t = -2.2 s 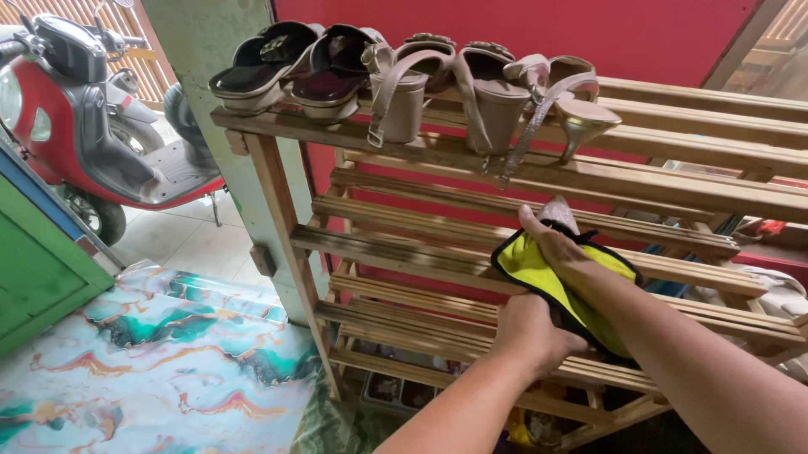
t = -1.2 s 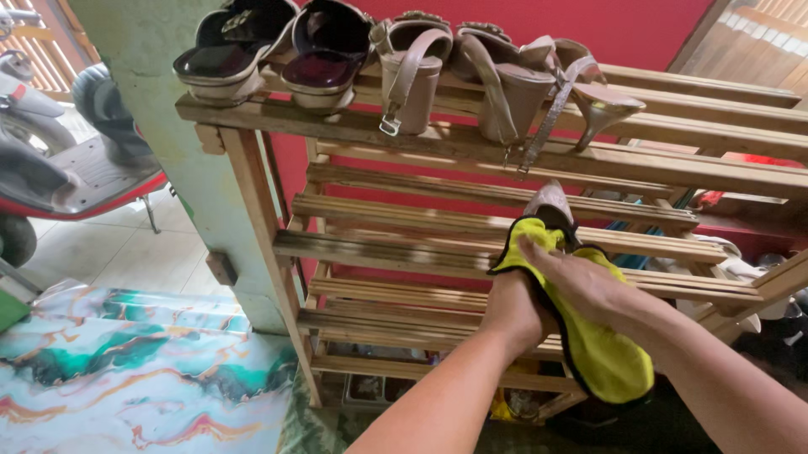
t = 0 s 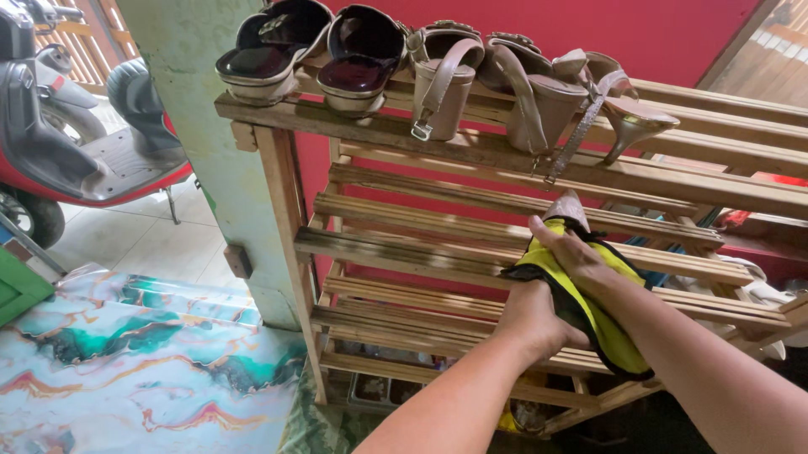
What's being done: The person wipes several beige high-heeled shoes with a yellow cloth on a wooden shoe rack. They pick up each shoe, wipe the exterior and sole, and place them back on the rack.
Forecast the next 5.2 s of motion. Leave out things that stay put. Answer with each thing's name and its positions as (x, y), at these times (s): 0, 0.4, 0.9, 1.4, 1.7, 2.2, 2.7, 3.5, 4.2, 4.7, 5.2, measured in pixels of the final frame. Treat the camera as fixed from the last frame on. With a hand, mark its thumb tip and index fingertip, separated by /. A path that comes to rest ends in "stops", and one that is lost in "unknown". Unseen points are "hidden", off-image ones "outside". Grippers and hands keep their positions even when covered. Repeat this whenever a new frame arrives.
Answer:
yellow cloth with black trim: (578, 293) (558, 313) (586, 307) (574, 298) (552, 321) (595, 329) (572, 300) (587, 304) (616, 308) (665, 279) (605, 305)
beige pointed high-heeled shoe: (564, 214) (542, 212) (556, 208) (550, 214) (539, 229) (572, 251) (547, 262) (556, 284) (597, 291) (610, 292) (623, 333)
left hand: (590, 340)/(568, 289) (568, 281)/(563, 258) (583, 316)/(570, 277) (588, 323)/(568, 267) (556, 300)/(550, 273) (545, 337)/(542, 290) (566, 365)/(550, 329) (587, 380)/(567, 347) (605, 379)/(587, 352) (633, 361)/(582, 338) (632, 381)/(592, 342)
right hand: (533, 220)/(554, 240) (535, 243)/(537, 266) (533, 236)/(563, 241) (511, 229)/(522, 256) (581, 264)/(575, 280) (595, 296)/(591, 311) (540, 260)/(559, 289) (534, 221)/(551, 248) (598, 238)/(574, 259) (659, 229)/(639, 249) (602, 277)/(598, 292)

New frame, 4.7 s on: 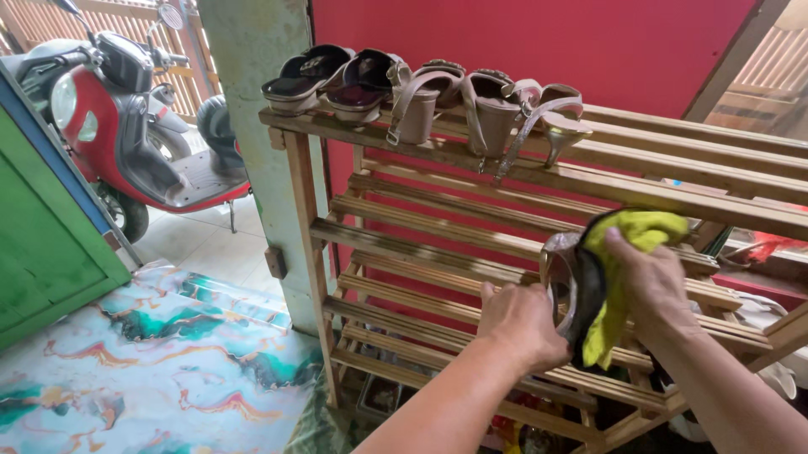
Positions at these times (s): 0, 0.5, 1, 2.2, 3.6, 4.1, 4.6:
yellow cloth with black trim: (615, 277) (566, 301) (595, 301) (596, 291) (619, 316) (617, 296) (612, 339)
beige pointed high-heeled shoe: (562, 284) (571, 320) (550, 273) (543, 274) (542, 300) (575, 244) (579, 287)
left hand: (578, 344)/(538, 325) (575, 360)/(546, 328) (572, 369)/(540, 318) (581, 339)/(526, 301) (526, 277)/(522, 300) (571, 270)/(574, 280) (582, 274)/(577, 291)
right hand: (605, 231)/(596, 253) (560, 274)/(563, 291) (631, 235)/(587, 249) (604, 258)/(594, 269) (680, 247)/(658, 258) (667, 238)/(632, 240) (590, 244)/(559, 284)

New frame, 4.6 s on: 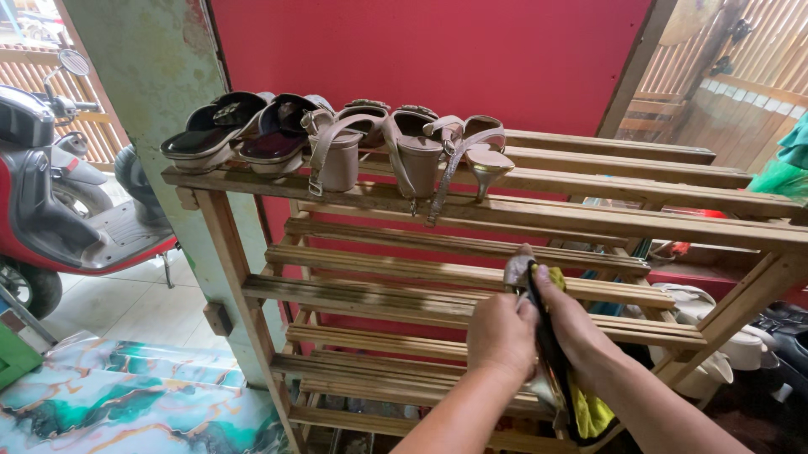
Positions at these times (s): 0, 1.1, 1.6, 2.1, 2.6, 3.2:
yellow cloth with black trim: (568, 366) (519, 335) (531, 326) (522, 319) (528, 338) (540, 342)
beige pointed high-heeled shoe: (530, 315) (472, 320) (489, 332) (482, 333) (484, 326) (499, 316)
left hand: (532, 303)/(529, 319) (491, 354)/(483, 347) (535, 381)/(506, 369) (537, 385)/(502, 364) (523, 370)/(493, 359) (502, 361)/(497, 357)
right hand: (535, 270)/(511, 312) (453, 278)/(462, 307) (465, 265)/(480, 292) (457, 257)/(468, 289) (462, 267)/(475, 291) (495, 274)/(498, 302)

